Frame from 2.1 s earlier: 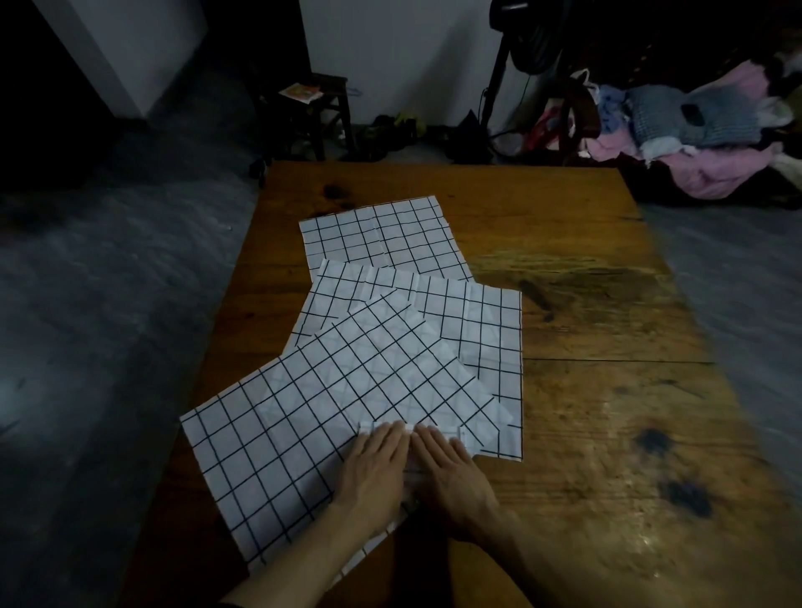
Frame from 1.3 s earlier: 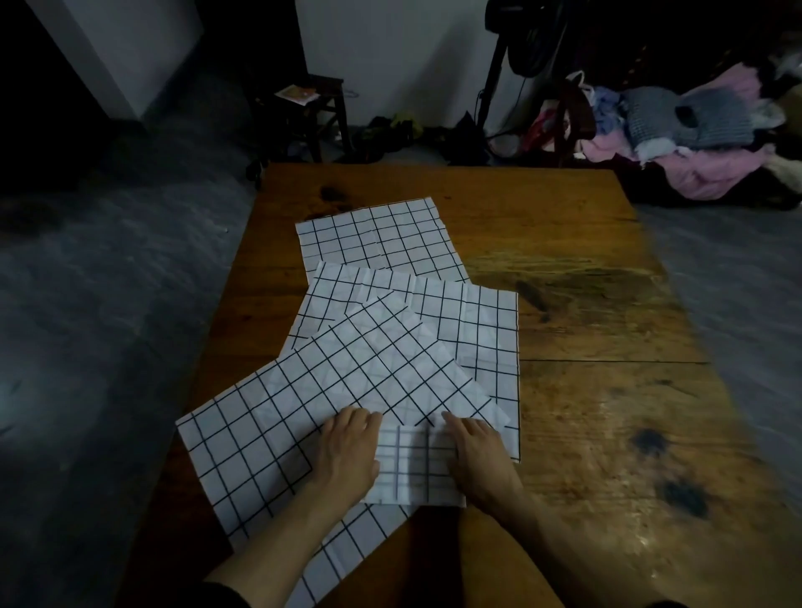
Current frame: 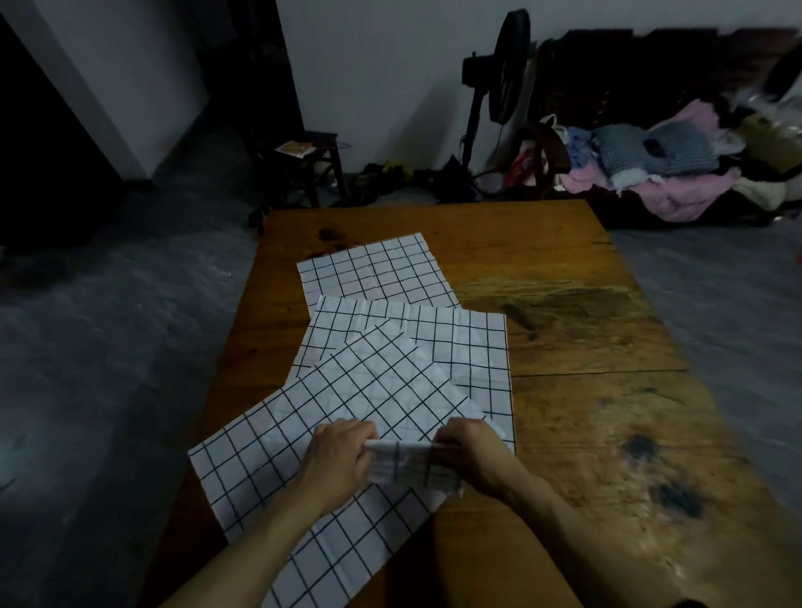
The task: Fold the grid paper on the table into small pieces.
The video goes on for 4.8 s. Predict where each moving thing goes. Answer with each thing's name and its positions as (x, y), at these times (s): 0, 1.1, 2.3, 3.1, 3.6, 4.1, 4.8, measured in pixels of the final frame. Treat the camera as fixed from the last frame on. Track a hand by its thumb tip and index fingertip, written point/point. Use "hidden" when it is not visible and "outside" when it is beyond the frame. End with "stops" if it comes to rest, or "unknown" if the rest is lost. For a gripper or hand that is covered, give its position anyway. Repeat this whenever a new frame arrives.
white grid paper: (407, 463) outside outside outside outside (785, 206) (660, 177)
left hand: (372, 450)/(375, 451) outside outside outside outside (732, 201)/(730, 200) (625, 187)/(625, 186)
right hand: (429, 446)/(438, 453) outside outside outside outside (787, 197)/(796, 201) (656, 172)/(665, 174)

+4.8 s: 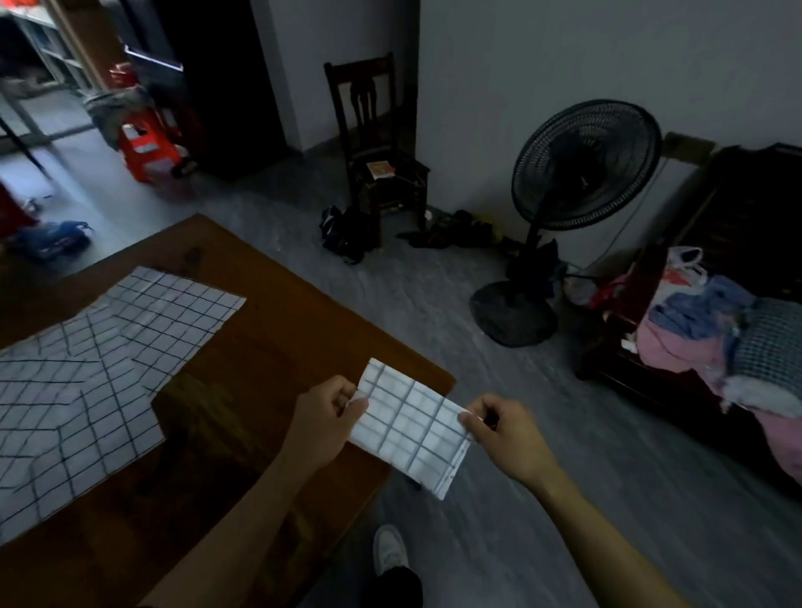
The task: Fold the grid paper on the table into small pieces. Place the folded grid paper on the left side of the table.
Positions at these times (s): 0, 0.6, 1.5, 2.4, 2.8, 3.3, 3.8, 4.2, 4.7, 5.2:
white grid paper: (409, 426) (386, 385) (387, 382) (389, 380) (350, 356) stops
left hand: (364, 400)/(360, 400) (345, 365)/(346, 362) (371, 389)/(369, 368) (354, 387)/(357, 365) (386, 318)/(390, 308) (488, 258)/(471, 258) (462, 210)/(443, 214) (426, 184)/(411, 195) (380, 163)/(365, 167) (299, 201)/(289, 209)
right hand: (463, 415)/(471, 428) (425, 376)/(427, 379) (413, 397)/(410, 374) (428, 387)/(419, 377) (462, 312)/(459, 304) (550, 244)/(543, 230) (506, 187)/(502, 182) (454, 168)/(447, 164) (400, 140)/(391, 143) (316, 155)/(303, 154)

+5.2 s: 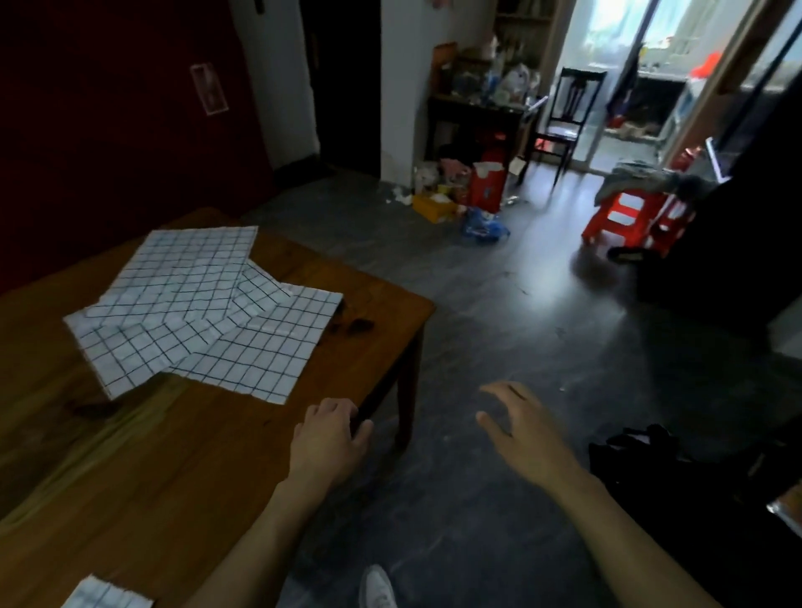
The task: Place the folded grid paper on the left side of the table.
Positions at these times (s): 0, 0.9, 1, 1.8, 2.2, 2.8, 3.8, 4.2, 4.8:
white grid paper: (179, 273) (179, 273) (179, 273) (179, 273) (179, 273) (159, 240) (267, 238) (314, 260) (322, 295)
left hand: (371, 421)/(361, 411) (300, 329)/(286, 329) (298, 318)/(283, 320) (200, 304)/(187, 306) (191, 315)/(179, 313) (184, 319)/(162, 307) (289, 295)/(287, 291) (313, 340)/(310, 337) (311, 393)/(312, 389)
right hand: (479, 413)/(480, 389) (357, 293)/(349, 283) (353, 281)/(344, 273) (241, 278)/(232, 270) (215, 318)/(210, 305) (211, 295)/(214, 296) (325, 271)/(317, 265) (365, 286)/(360, 282) (384, 304)/(380, 301)

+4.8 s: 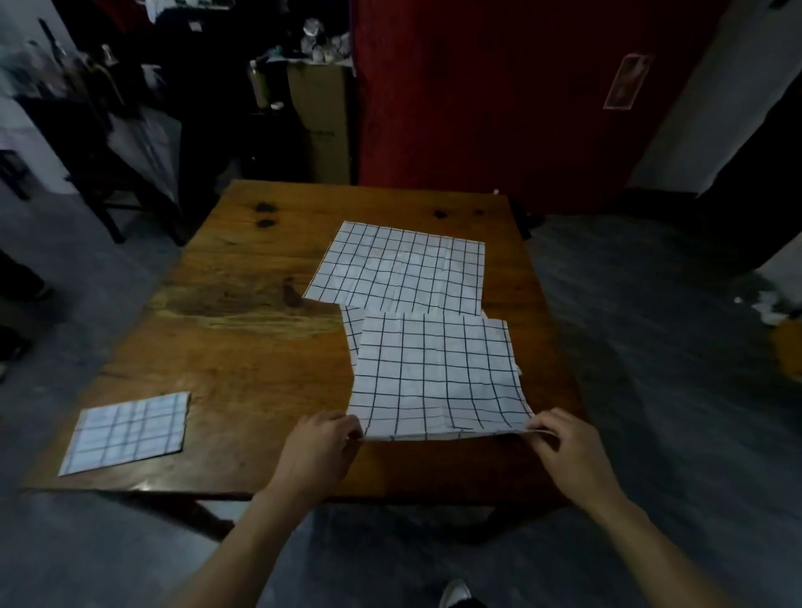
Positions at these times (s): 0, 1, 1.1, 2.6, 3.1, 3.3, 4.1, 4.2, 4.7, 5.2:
white grid paper: (437, 377) (452, 363) (452, 362) (440, 366) stops
left hand: (358, 445)/(361, 443) (384, 320)/(380, 323) (384, 316)/(381, 319) (417, 395)/(425, 371) (420, 392)/(427, 368) (422, 393)/(429, 368) (427, 426)/(444, 402) (424, 425)/(442, 399) (410, 419)/(425, 413) (378, 408)/(398, 392)
right hand: (524, 439)/(520, 432) (521, 323)/(523, 325) (517, 321)/(520, 323) (523, 384)/(536, 353) (532, 390)/(539, 368) (513, 392)/(513, 379) (459, 419)/(454, 400) (467, 420)/(462, 400) (513, 419)/(512, 399) (487, 409)/(494, 391)

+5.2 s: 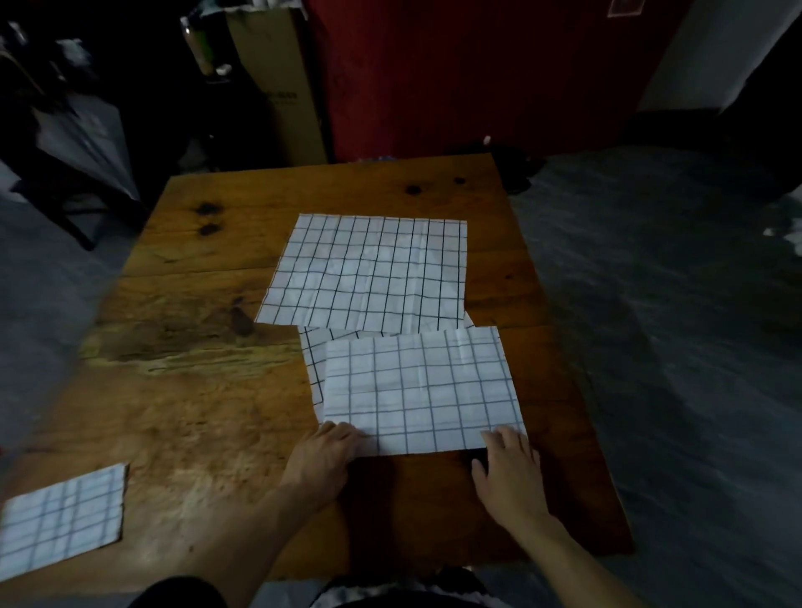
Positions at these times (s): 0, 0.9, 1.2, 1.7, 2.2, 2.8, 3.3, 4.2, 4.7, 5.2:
white grid paper: (420, 391) (403, 399) (413, 412) (425, 445) (480, 484) (497, 504) (498, 473) (495, 456) stops
left hand: (343, 465)/(366, 439) (344, 451)/(349, 438) (357, 461)/(355, 464) (395, 506)/(396, 503) (401, 521)/(410, 514) (422, 533)/(425, 530) (445, 444)/(446, 427) (460, 511)/(474, 482) (464, 501)/(474, 472) (447, 486)/(463, 455)
right hand: (472, 456)/(480, 427) (401, 478)/(415, 439) (392, 497)/(402, 455) (395, 509)/(395, 485) (505, 554)/(507, 556) (524, 592)/(531, 559) (545, 542)/(545, 548) (497, 513)/(512, 474) (498, 513)/(519, 466) (539, 536)/(560, 489)

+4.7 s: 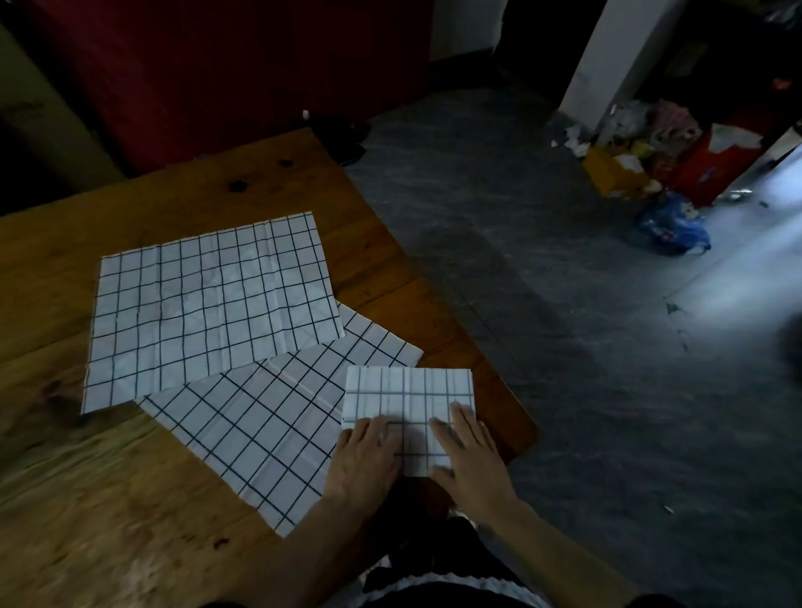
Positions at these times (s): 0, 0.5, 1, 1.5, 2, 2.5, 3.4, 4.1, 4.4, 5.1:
white grid paper: (409, 420) (409, 422) (408, 421) (409, 422) (413, 399) (391, 394) (331, 441) (338, 440) (328, 442) (334, 451)
left hand: (398, 473)/(397, 442) (376, 469)/(382, 432) (345, 485)/(361, 463) (347, 489)/(359, 465) (398, 435)/(388, 433) (349, 402)/(348, 389) (293, 424)/(296, 420) (295, 439)/(293, 440) (286, 411)/(273, 428) (281, 457)/(269, 459)
right hand: (431, 467)/(433, 416) (469, 467)/(472, 418) (459, 457)/(455, 421) (454, 466)/(450, 429) (399, 457)/(403, 411) (409, 389)/(412, 395) (375, 393)/(366, 384) (369, 426)/(367, 383) (363, 415)/(360, 395) (370, 421)/(368, 409)

